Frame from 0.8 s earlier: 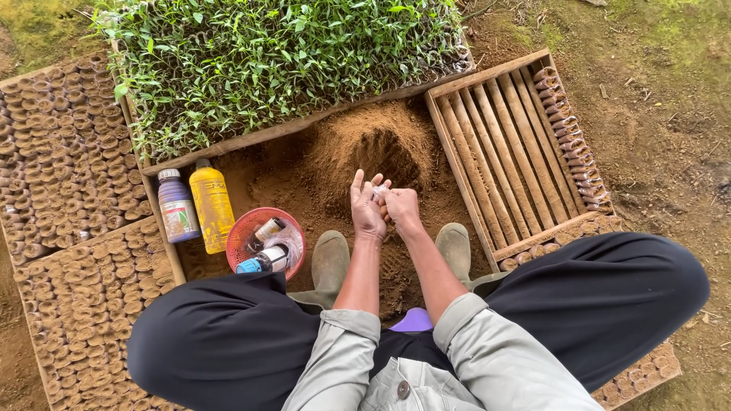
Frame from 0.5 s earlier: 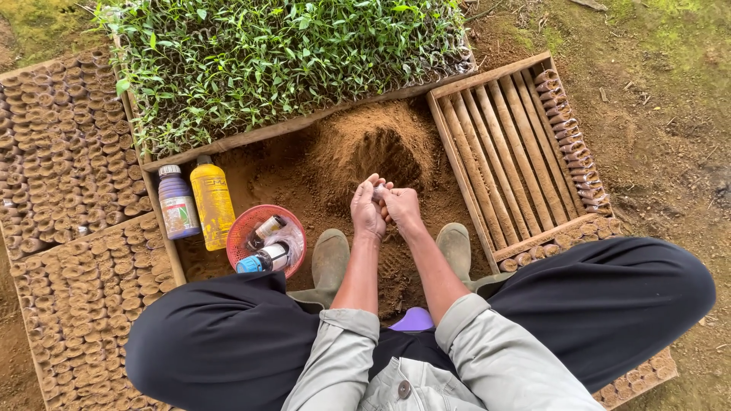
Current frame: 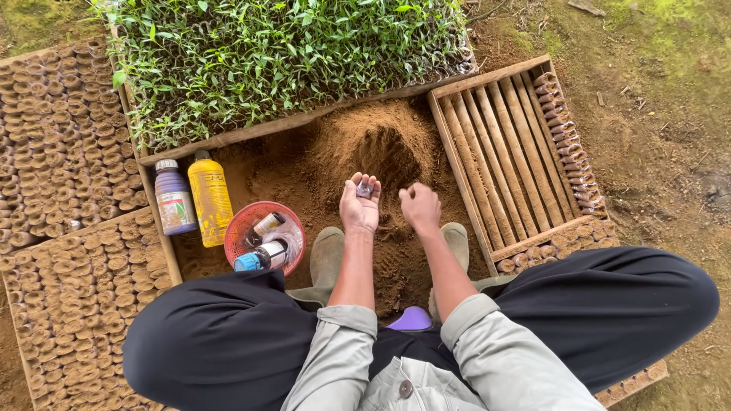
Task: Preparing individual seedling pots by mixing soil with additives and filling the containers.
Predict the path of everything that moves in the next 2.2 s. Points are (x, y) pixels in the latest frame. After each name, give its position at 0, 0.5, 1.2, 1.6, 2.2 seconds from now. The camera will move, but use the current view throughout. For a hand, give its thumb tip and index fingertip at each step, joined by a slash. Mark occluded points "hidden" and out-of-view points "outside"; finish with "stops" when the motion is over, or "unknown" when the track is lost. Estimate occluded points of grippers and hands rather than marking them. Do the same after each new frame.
small clear plastic seedling bag: (364, 188) (363, 188) (370, 186) (373, 194) (380, 196)
left hand: (344, 180)/(356, 174) (345, 179)/(356, 171) (354, 176)/(363, 170) (357, 175)/(365, 169) (366, 181)/(365, 169)
right hand: (401, 193)/(405, 199) (391, 219)/(395, 216) (378, 171)/(376, 171) (382, 173)/(381, 174) (391, 179)/(390, 179)

